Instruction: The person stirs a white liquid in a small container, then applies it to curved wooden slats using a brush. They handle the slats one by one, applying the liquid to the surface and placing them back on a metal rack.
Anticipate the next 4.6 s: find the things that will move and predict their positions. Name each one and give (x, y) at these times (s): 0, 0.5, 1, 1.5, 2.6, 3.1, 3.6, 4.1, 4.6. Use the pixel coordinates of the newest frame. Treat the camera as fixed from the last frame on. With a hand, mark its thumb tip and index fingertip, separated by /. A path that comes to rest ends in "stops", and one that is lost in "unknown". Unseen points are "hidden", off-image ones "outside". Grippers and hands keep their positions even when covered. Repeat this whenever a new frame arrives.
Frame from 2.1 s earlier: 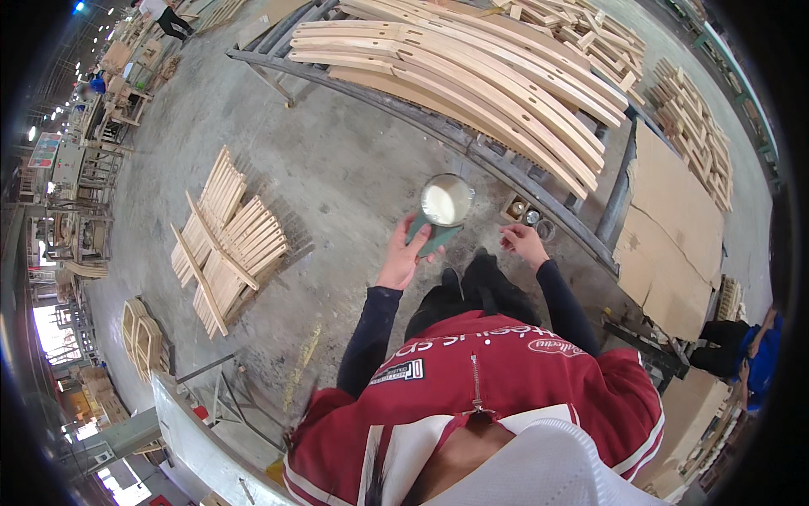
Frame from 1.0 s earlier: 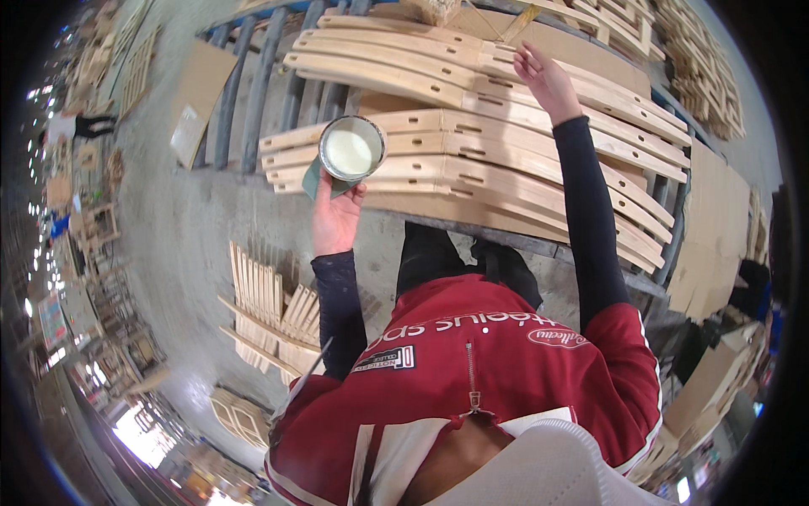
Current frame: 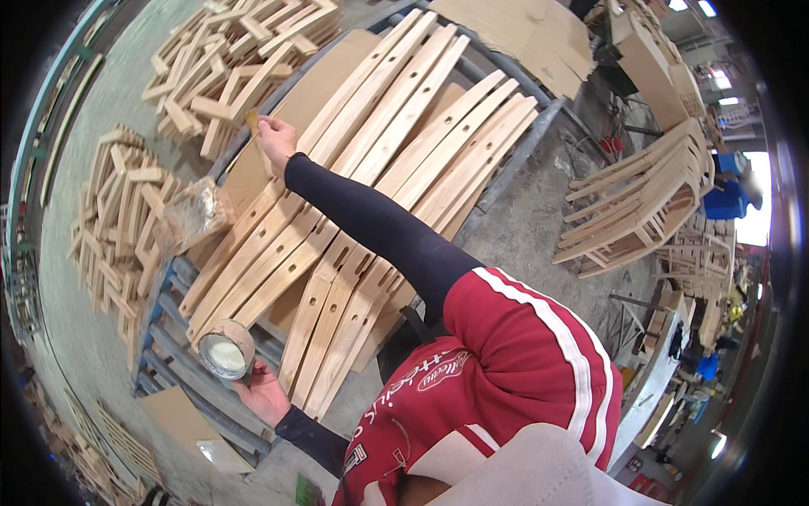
glue cup with green pad: (226, 350) (265, 348) (308, 440) (283, 465) (268, 419) (284, 434) stops
thin wooden glue stick: (306, 140) (395, 115) (491, 100) (450, 146) (303, 422) (314, 442) (312, 434) (332, 404) (333, 385)
left hand: (229, 379)/(230, 360) (276, 378)/(272, 357) (326, 456)/(320, 439) (296, 478)/(288, 465) (254, 433)/(254, 421) (263, 439)/(264, 426) (265, 434)/(269, 422) (265, 434)/(267, 424) (266, 439)/(270, 430)
right hand: (260, 124)/(257, 123) (550, 121)/(544, 118) (516, 106)/(507, 110) (486, 156)/(476, 162) (305, 423)/(301, 415) (310, 446)/(309, 438) (314, 437)/(312, 429) (330, 406)/(330, 399) (327, 387)/(329, 379)

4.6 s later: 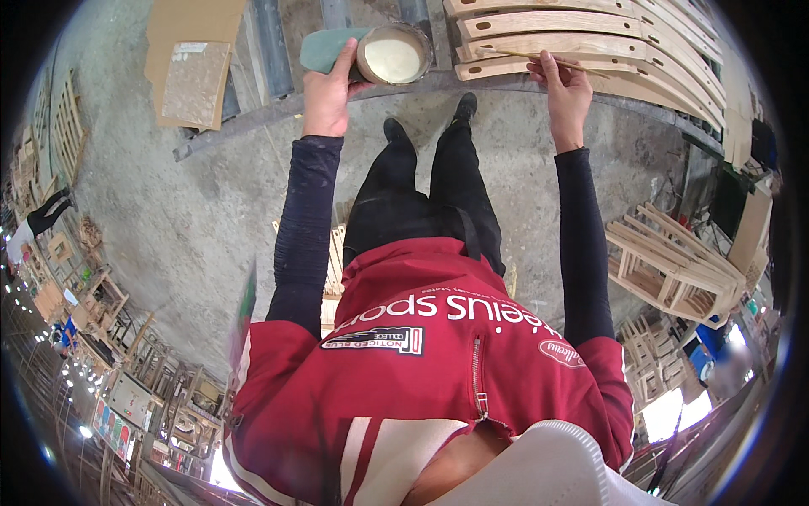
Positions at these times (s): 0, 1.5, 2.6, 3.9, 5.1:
glue cup with green pad: (391, 56) (390, 47) (415, 31) (383, 48) outside
thin wooden glue stick: (546, 62) (552, 60) (557, 29) (530, 20) outside
left hand: (351, 44)/(359, 47) (353, 34)/(359, 35) (379, 14)/(380, 16) (343, 33)/(350, 36) outside
right hand: (547, 55)/(544, 54) (539, 56)/(540, 51) (558, 23)/(551, 23) (514, 16)/(527, 19) outside

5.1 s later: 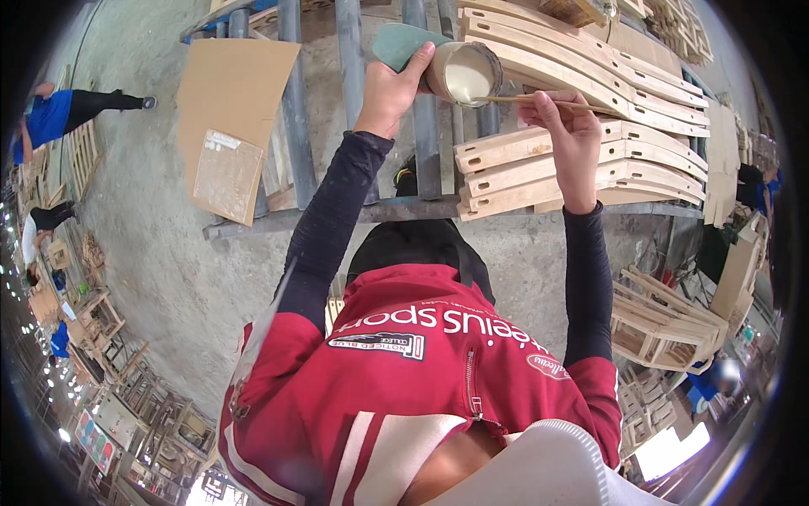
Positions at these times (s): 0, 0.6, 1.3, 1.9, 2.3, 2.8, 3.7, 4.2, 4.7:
glue cup with green pad: (461, 72) (451, 41) (408, 48) (406, 51) (404, 46) (435, 18) (421, 27) (409, 36) (403, 38)
thin wooden glue stick: (537, 101) (542, 36) (542, 32) (526, 16) (521, 13) (518, 22) (535, 9) (534, 13) (521, 5)
left hand: (432, 48)/(432, 51) (424, 20)/(424, 24) (377, 32)/(380, 35) (375, 34)/(380, 39) (375, 29)/(380, 35) outside/(406, 3) (393, 9)/(395, 15) (379, 19)/(383, 23) (373, 23)/(377, 26)
right hand: (541, 98)/(537, 98) (559, 39)/(550, 37) (542, 24)/(542, 28) (514, 12)/(524, 17) (510, 9)/(520, 14) (511, 17)/(513, 18) (530, 2)/(531, 7) (534, 5)/(534, 11) outside/(524, 3)

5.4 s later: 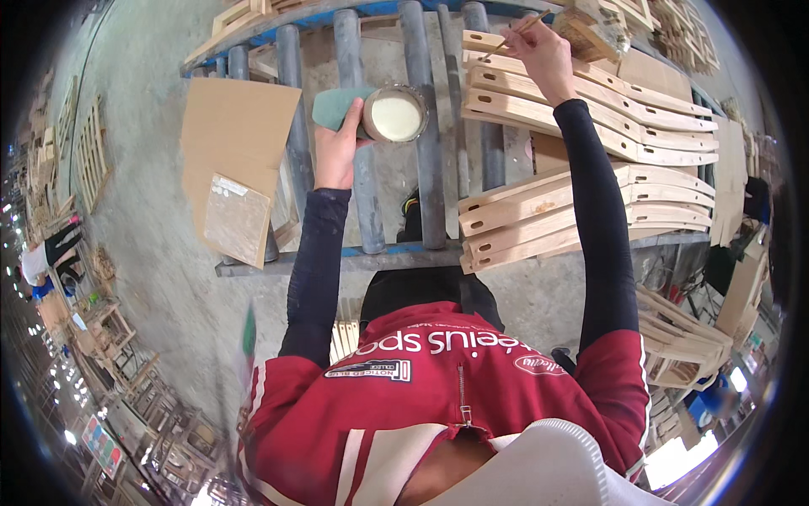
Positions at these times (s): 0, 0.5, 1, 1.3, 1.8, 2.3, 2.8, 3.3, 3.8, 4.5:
glue cup with green pad: (392, 114) (491, 239) (566, 380) (591, 379) (617, 386) (641, 374) (678, 340) (708, 292) (736, 255) (738, 239)
thin wooden glue stick: (516, 37) (652, 244) (597, 368) hidden hidden hidden hidden hidden hidden hidden
pair of curved wooden slats: (635, 192) (635, 192) (635, 192) (635, 192) (633, 176) (634, 163) (621, 161) (693, 186) (727, 194) (726, 197)
left hand: (357, 102)/(362, 103) (466, 216)/(476, 213) (584, 368)/(576, 360) (615, 353)/(605, 347) (627, 187)/(645, 159) (624, 176)/(639, 142) (606, 174)/(622, 147) (680, 203)/(692, 177) (724, 196)/(726, 176) (718, 142)/(717, 119)
right hand: (506, 32)/(513, 32) (653, 248)/(650, 231) (599, 363)/(591, 351) (617, 374)/(614, 365) (634, 389)/(631, 382) (654, 379)/(650, 372) (688, 344)/(685, 338) (717, 295)/(714, 291) (743, 256)/(740, 250) (742, 240)/(740, 236)

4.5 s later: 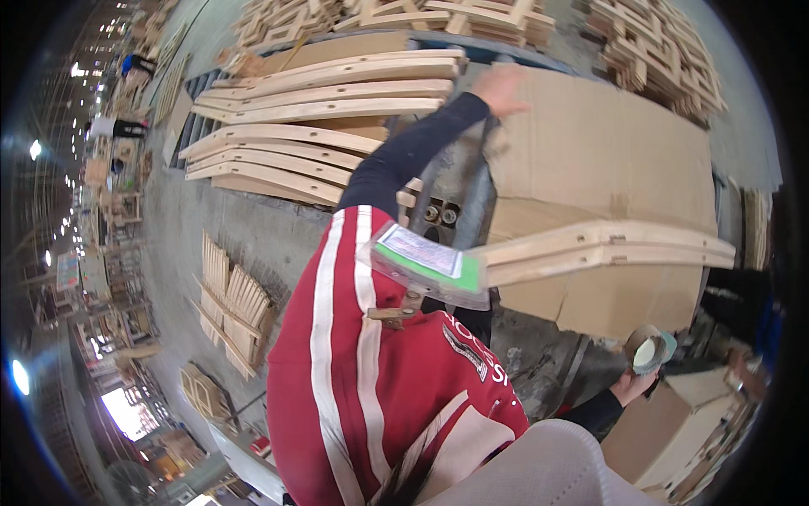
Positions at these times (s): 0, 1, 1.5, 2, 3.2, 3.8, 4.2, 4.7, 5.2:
glue cup with green pad: (648, 349) (652, 295) (631, 350) (627, 364) (374, 296) (257, 297) (217, 254) (207, 220) (182, 200)
thin wooden glue stick: hidden hidden hidden hidden hidden (270, 226) (243, 186) (204, 195) (166, 197)
pair of curved wooden slats: (265, 91) (274, 97) (375, 72) (609, 153) (590, 150) stops
left hand: (523, 111)/(515, 73) (340, 103)/(348, 73) (444, 89)/(447, 57) (643, 191)/(648, 163) (360, 269)/(377, 274) (244, 302)/(249, 291) (206, 259)/(213, 249) (196, 224)/(203, 216) (172, 202)/(180, 197)
right hand: (657, 353)/(659, 345) (657, 307)/(657, 302) (646, 355)/(644, 344) (653, 363)/(647, 354) (363, 262)/(369, 263) (263, 206)/(258, 203) (238, 174)/(234, 181) (200, 187)/(201, 190) (164, 196)/(167, 194)

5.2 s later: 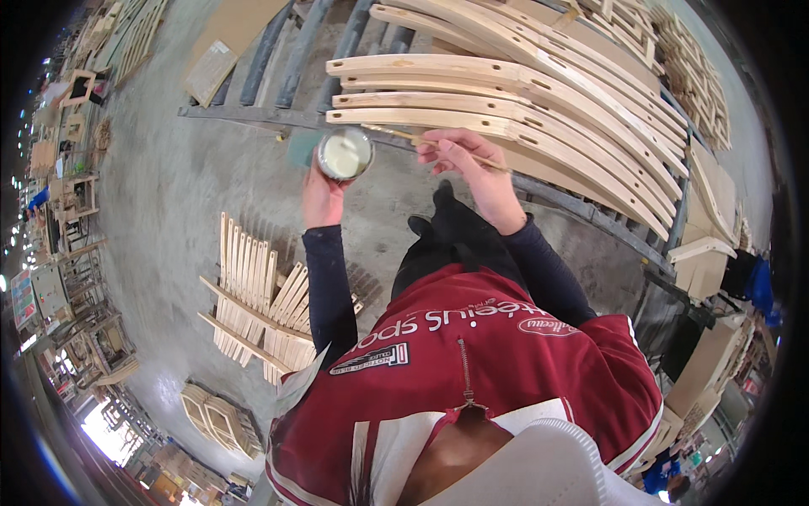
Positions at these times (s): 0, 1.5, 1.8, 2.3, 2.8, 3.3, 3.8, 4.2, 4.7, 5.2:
glue cup with green pad: (341, 153) (311, 65) (315, 70) (302, 78) (299, 80) (295, 82) (292, 78) (301, 61) (321, 39) (342, 17)
thin wooden glue stick: (436, 144) (345, 68) (350, 70) (398, 73) (398, 74) (379, 66) (364, 66) (354, 50) (343, 36) (379, 12)
left hand: (312, 153)/(327, 144) (292, 46)/(307, 59) (296, 51)/(311, 64) (282, 63)/(295, 74) (279, 65)/(292, 76) (274, 67)/(289, 76) (272, 65)/(285, 74) (283, 45)/(298, 57) (301, 20)/(315, 35) outside/(336, 16)
right hand: (448, 141)/(430, 135) (353, 63)/(355, 65) (360, 65)/(362, 68) (392, 69)/(400, 71) (395, 69)/(402, 73) (375, 63)/(381, 66) (359, 61)/(366, 66) (351, 48)/(356, 48) (338, 32)/(344, 36) (389, 4)/(387, 11)

